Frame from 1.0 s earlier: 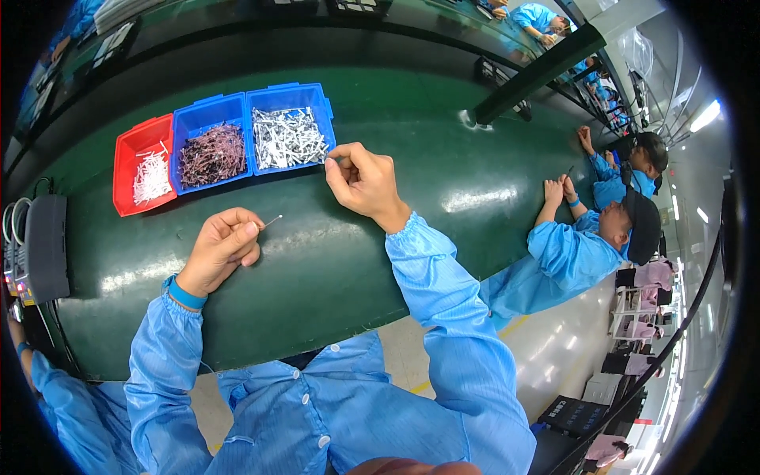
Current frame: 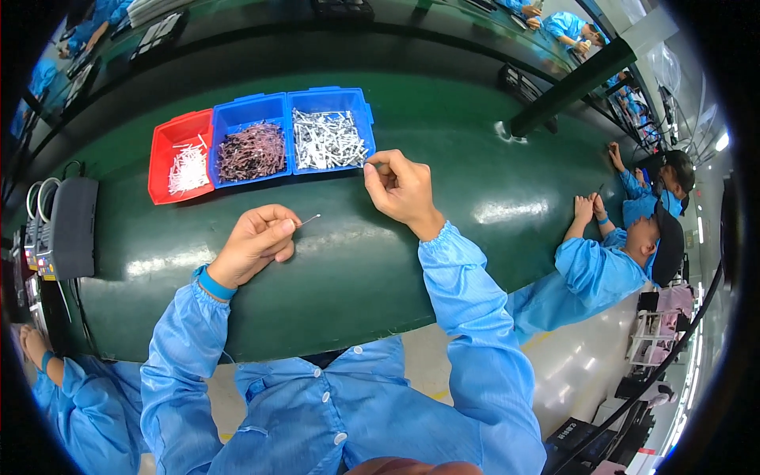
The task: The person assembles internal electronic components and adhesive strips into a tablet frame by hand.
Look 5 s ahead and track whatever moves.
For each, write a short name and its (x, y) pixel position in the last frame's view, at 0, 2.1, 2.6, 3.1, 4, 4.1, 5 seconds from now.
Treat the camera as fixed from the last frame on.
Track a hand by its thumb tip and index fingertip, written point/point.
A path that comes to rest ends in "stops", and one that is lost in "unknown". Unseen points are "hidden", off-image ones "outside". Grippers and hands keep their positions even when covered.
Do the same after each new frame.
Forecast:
open tablet assembly in black holder: (525, 94) (525, 94) (525, 94) (525, 94) (525, 94) (525, 94) (460, 73)
thin brown strip: (309, 221) (310, 220) hidden hidden (316, 224) (318, 225) (321, 232)

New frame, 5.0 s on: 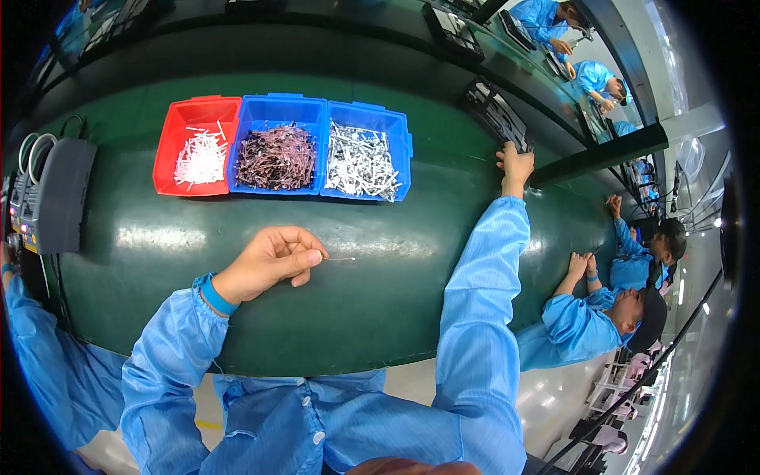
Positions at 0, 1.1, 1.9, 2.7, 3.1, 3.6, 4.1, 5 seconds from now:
open tablet assembly in black holder: (496, 114) (454, 91) (398, 307) (350, 324) (329, 332) stops
thin brown strip: (338, 259) (351, 249) (361, 277) (356, 294) (331, 314) (295, 318) (290, 292) (286, 290)
left hand: (317, 255)/(325, 257) (328, 247)/(334, 247) (342, 276)/(346, 271) (342, 293)/(340, 283) (315, 318)/(312, 309) (287, 318)/(285, 311) (273, 291)/(271, 273) (278, 289)/(274, 286)
right hand: (507, 141)/(519, 147) (490, 112)/(470, 123) (424, 365)/(396, 383) (394, 268)/(404, 244) (353, 274)/(376, 248) (306, 329)/(304, 311) (308, 300)/(311, 295) (303, 303)/(307, 298)

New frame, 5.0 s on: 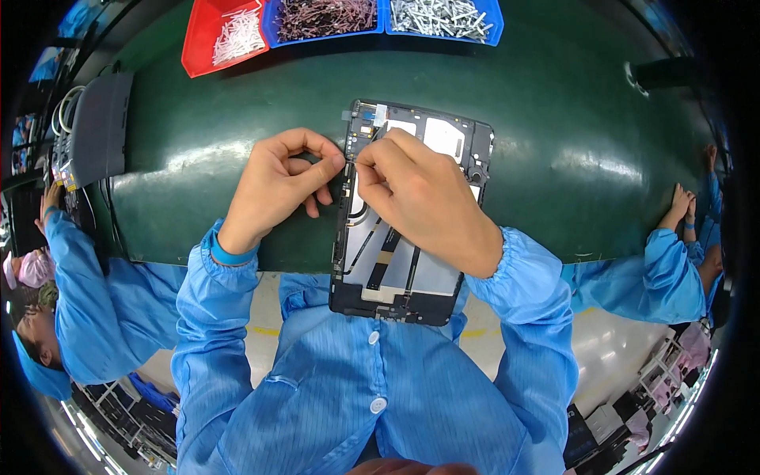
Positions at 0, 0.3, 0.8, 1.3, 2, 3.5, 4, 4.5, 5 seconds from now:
silver-white strip: hidden hidden hidden hidden hidden hidden hidden (448, 28) (359, 81)
left hand: (340, 161)/(337, 160) (340, 161)/(335, 161) (337, 162)/(333, 161) (341, 161)/(337, 159) (364, 159)/(351, 151) (341, 157)/(329, 182) (313, 110)/(303, 132) (346, 64)/(345, 73) (339, 72)/(347, 77)
right hand: (372, 177)/(376, 170) (370, 178)/(376, 171) (368, 178)/(373, 172) (373, 177)/(377, 169) (395, 146)/(403, 143) (458, 28)/(463, 28) (455, 24)/(459, 25) (443, 18)/(443, 22) (376, 89)/(379, 78)

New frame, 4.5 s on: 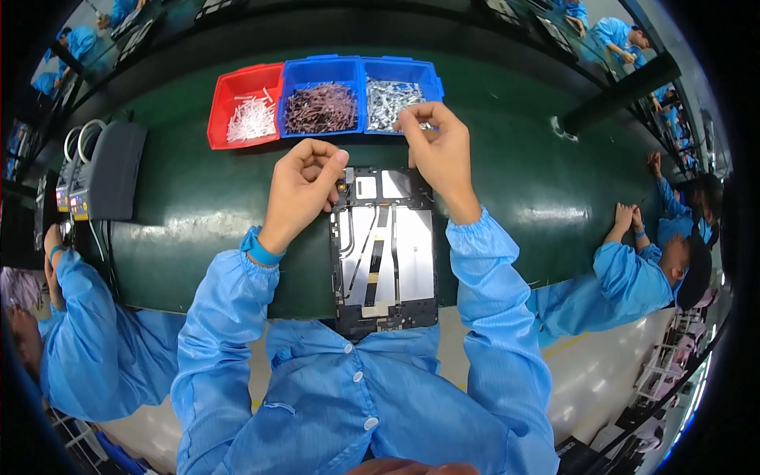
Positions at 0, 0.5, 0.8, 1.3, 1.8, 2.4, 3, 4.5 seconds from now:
open tablet assembly in black holder: (384, 251) (384, 251) (384, 251) (384, 251) (380, 246) (309, 199) (308, 193) (315, 193)
silver-white strip: (410, 123) (352, 163) (347, 166) (402, 136) (412, 224) (444, 188) (334, 249) (339, 252)
left hand: (345, 152)/(341, 157) (340, 157)/(343, 160) (334, 162)/(339, 166) (260, 127)/(257, 124) (349, 251)/(336, 219) (331, 239)/(322, 216) (323, 236)/(306, 202) (326, 229)/(303, 187)
right hand: (407, 117)/(406, 120) (363, 169)/(365, 162) (362, 170)/(363, 161) (413, 129)/(411, 132) (423, 217)/(427, 217) (447, 186)/(448, 181) (341, 253)/(343, 245) (344, 243)/(350, 235)

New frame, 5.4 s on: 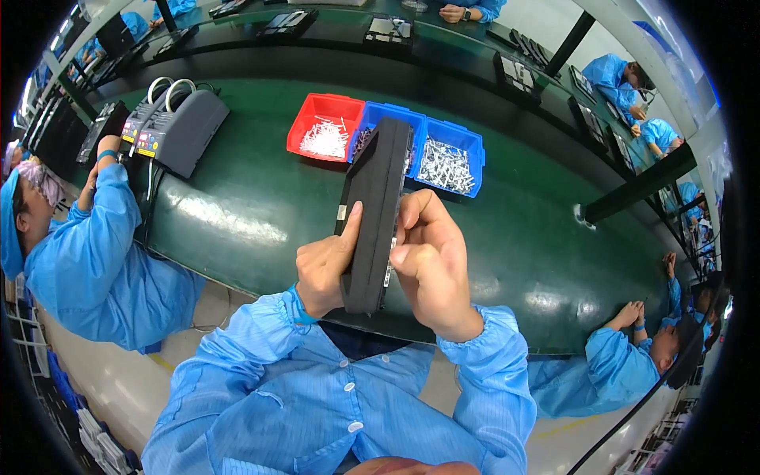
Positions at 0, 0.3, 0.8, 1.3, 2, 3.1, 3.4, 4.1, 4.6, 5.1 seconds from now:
open tablet assembly in black holder: (373, 216) (369, 214) (341, 213) (335, 205) (375, 210) (377, 217) (361, 205) (235, 197) (240, 194) (243, 152)
silver-white strip: (389, 261) (383, 256) (371, 259) (352, 241) (385, 251) (395, 259) (364, 248) hidden hidden hidden
left hand: (371, 252)/(361, 205) (368, 252)/(359, 206) (372, 280)/(374, 242) (415, 304)/(422, 256) (368, 260)/(356, 198) (375, 253)/(367, 207) (359, 250)/(355, 216) (219, 176)/(222, 179) (269, 256)/(259, 221) (252, 207)/(253, 177)
right hand: (392, 256)/(404, 227) (388, 265)/(396, 221) (377, 244)/(386, 208) (355, 268)/(369, 206) (389, 246)/(398, 199) (395, 269)/(405, 211) (378, 284)/(399, 214) (491, 205)/(499, 173) (484, 196)/(489, 168) (471, 196)/(482, 172)

